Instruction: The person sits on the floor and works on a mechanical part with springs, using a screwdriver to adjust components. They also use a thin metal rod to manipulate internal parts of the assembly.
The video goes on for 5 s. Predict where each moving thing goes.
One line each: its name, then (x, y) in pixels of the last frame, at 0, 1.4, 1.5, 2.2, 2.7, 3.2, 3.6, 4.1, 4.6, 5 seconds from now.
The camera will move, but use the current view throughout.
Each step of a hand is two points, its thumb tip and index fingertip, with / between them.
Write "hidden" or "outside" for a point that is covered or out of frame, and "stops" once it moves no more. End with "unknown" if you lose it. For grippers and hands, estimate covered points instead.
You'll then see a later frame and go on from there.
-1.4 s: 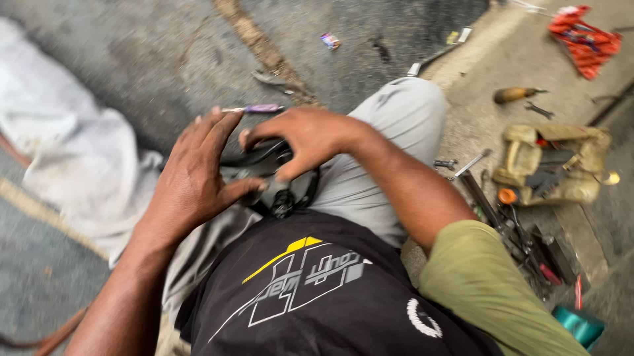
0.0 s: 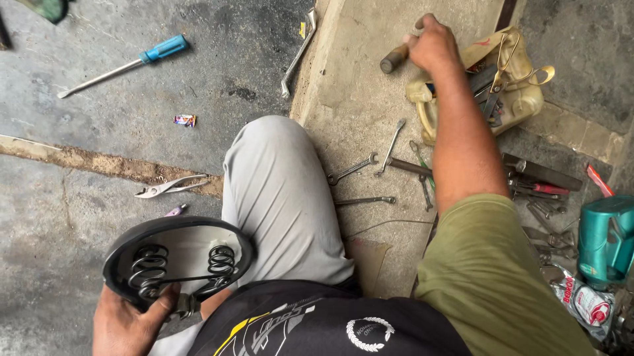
black bicycle saddle with springs: (178, 265) (213, 241) (215, 238) (265, 217) (267, 218) (266, 218) (267, 219) (271, 215) (265, 215) (263, 219)
small open-ended wrench: hidden hidden hidden (292, 182) (212, 210) (250, 229) (234, 197) (222, 208) (226, 205) (228, 203)
left hand: (172, 289)/(144, 261) (203, 256)/(196, 235) (205, 254)/(197, 236) (243, 230)/(232, 196) (249, 233)/(231, 195) (251, 237)/(230, 197) (251, 235)/(232, 196) (255, 233)/(235, 197) (255, 233)/(231, 198) (256, 235)/(231, 202)
right hand: (405, 46)/(416, 30) (409, 38)/(412, 33) (410, 37)/(413, 33) (326, 160)/(320, 152) (249, 186)/(249, 176) (293, 222)/(295, 215) (283, 191)/(281, 184) (258, 189)/(262, 182) (250, 193)/(254, 179) (265, 202)/(277, 204)

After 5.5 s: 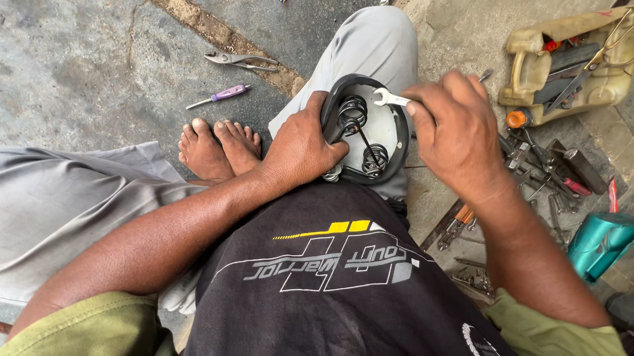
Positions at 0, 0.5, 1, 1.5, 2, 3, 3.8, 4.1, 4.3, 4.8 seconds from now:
small open-ended wrench: (398, 100) (371, 99) (381, 100) (379, 114) (377, 126) (366, 99) (374, 117) hidden hidden hidden
right hand: (407, 108)/(409, 100) (382, 105)/(391, 104) (390, 111)/(398, 103) (385, 105)/(396, 107) (383, 125)/(393, 131) (373, 107)/(389, 105) (378, 118)/(390, 123) (371, 102)/(386, 102) (371, 112)/(380, 125) (373, 103)/(391, 105)

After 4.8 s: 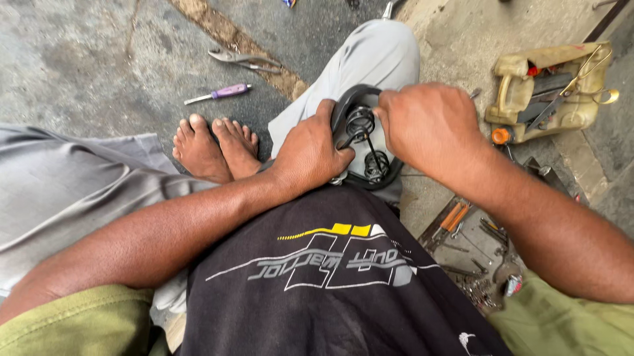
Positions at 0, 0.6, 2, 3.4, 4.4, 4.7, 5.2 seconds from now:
right hand: (382, 115)/(398, 118) (382, 116)/(397, 119) (381, 110)/(397, 115) (380, 115)/(391, 136) (378, 112)/(399, 116) (378, 116)/(398, 128) (379, 118)/(393, 140)

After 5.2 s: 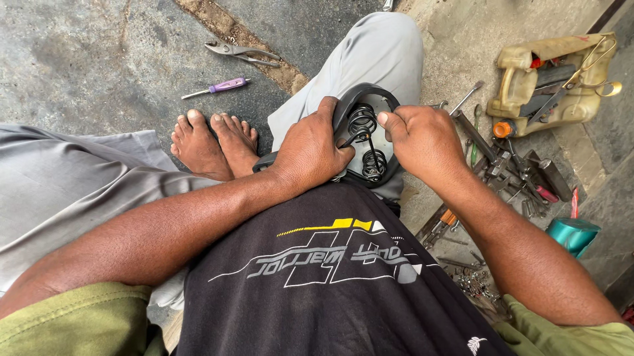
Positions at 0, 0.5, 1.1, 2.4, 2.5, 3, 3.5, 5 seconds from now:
black bicycle saddle with springs: (364, 136) (364, 140) (423, 161) (341, 146) (337, 141) (340, 151) (374, 153) (412, 174)
small open-ended wrench: (377, 118) (374, 123) hidden (421, 206) stops
small metal nut: hidden hidden hidden hidden hidden hidden (473, 222) (630, 250)
left hand: (346, 150)/(332, 106) (347, 150)/(333, 107) (393, 171)/(396, 148) (342, 158)/(339, 85) (335, 152)/(332, 82) (346, 161)/(340, 87) (370, 167)/(385, 94) (402, 181)/(423, 108)
right hand: (380, 114)/(394, 136) (382, 122)/(388, 143) (435, 217)/(439, 210) (439, 225)/(447, 239) (435, 218)/(446, 230) (419, 243)/(422, 247) (473, 224)/(474, 221) (602, 237)/outside

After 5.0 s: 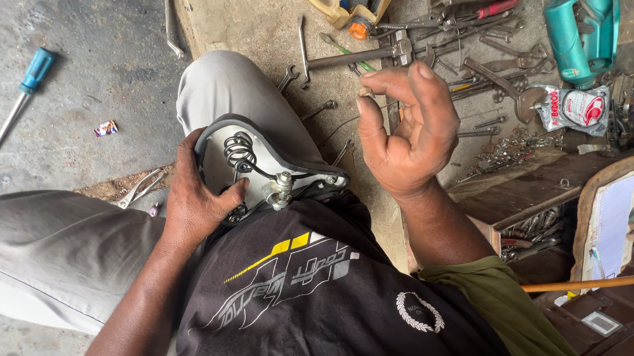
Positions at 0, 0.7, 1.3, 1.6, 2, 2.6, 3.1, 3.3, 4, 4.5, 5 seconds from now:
black bicycle saddle with springs: (253, 170) (260, 177) (253, 173) (259, 169) (248, 165) (255, 156) (253, 151) (253, 149) (244, 133) stops
small metal nut: (366, 92) (271, 165) (282, 154) (285, 156) (257, 168) hidden hidden hidden hidden hidden hidden
left hand: (247, 184)/(203, 129) (243, 165)/(221, 146) (235, 169)/(209, 123) (248, 165)/(233, 131) (247, 163)/(228, 133) (247, 165)/(221, 137) (247, 157)/(219, 135) (252, 153)/(219, 135) (237, 134)/(207, 119) (234, 133)/(207, 123) (230, 131)/(207, 121)
right hand: (362, 93)/(404, 62) (270, 165)/(263, 154) (283, 156)/(279, 150) (286, 158)/(283, 149) (256, 169)/(258, 157) (261, 152)/(263, 147) (258, 151)/(259, 144) (257, 149)/(257, 142) (249, 132)/(248, 122) (247, 129)/(254, 123) (245, 124)/(255, 119)

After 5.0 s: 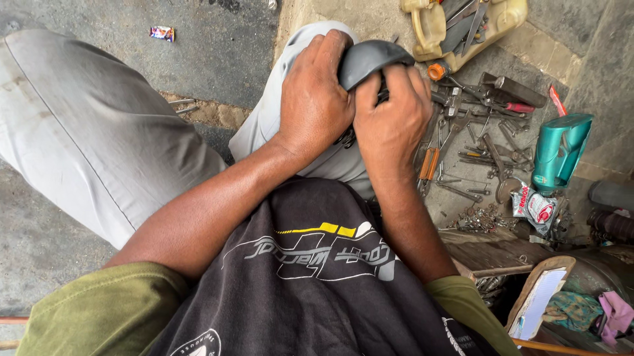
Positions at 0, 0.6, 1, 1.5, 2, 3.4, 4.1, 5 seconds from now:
left hand: (356, 72)/(347, 49) (365, 81)/(349, 50) (366, 80)/(349, 49) (366, 78)/(348, 50) (365, 75)/(353, 48) (349, 72)/(350, 37) (358, 67)/(349, 33) (344, 62)/(337, 34)
right hand: (373, 73)/(383, 73) (370, 85)/(384, 75) (368, 82)/(384, 71) (364, 82)/(383, 64) (372, 72)/(382, 80) (363, 89)/(377, 67) (373, 73)/(377, 55) (401, 67)/(396, 56)

